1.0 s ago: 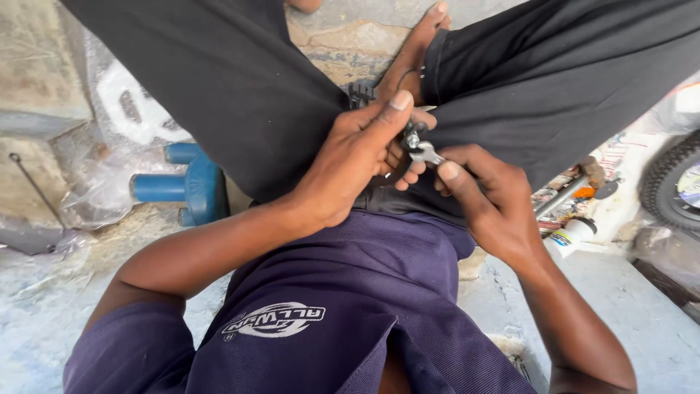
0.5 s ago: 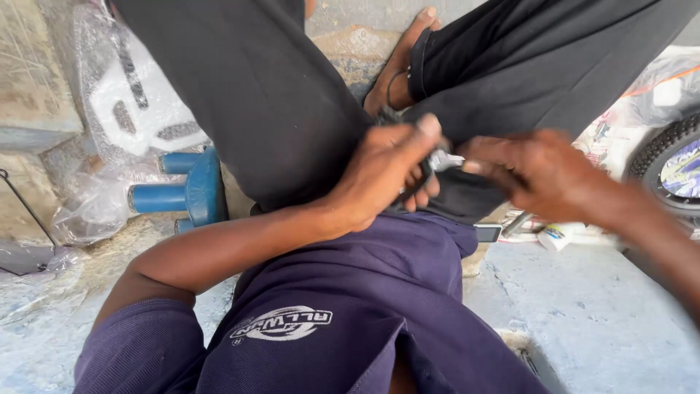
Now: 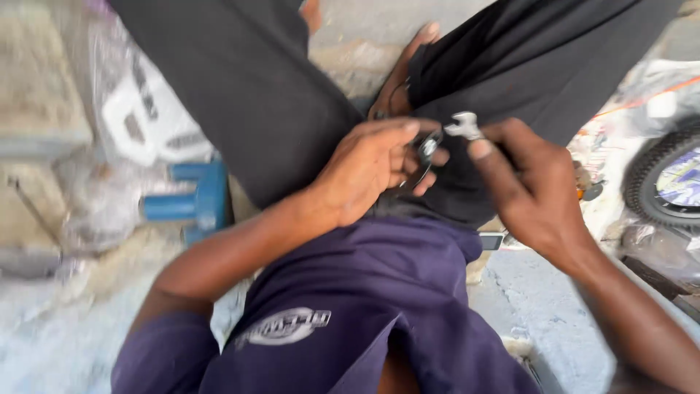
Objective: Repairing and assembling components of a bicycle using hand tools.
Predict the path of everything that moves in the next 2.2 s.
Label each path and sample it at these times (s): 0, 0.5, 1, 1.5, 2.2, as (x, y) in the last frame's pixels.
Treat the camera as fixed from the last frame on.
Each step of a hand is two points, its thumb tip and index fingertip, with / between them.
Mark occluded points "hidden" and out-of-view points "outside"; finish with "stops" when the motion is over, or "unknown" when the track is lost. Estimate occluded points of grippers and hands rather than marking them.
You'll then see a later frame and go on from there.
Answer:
small silver open-end wrench: (468, 129) (476, 116) (426, 137) (422, 136) (449, 129)
black bicycle brake caliper: (425, 153) (428, 158) (419, 165) (414, 161) (422, 155)
left hand: (406, 130)/(435, 133) (408, 124)/(427, 133) (401, 135)/(422, 131) (392, 122)/(409, 136) (406, 128)/(416, 137)
right hand: (474, 149)/(481, 150) (492, 143)/(500, 141) (433, 148)/(440, 142) (423, 142)/(433, 142) (440, 148)/(447, 113)

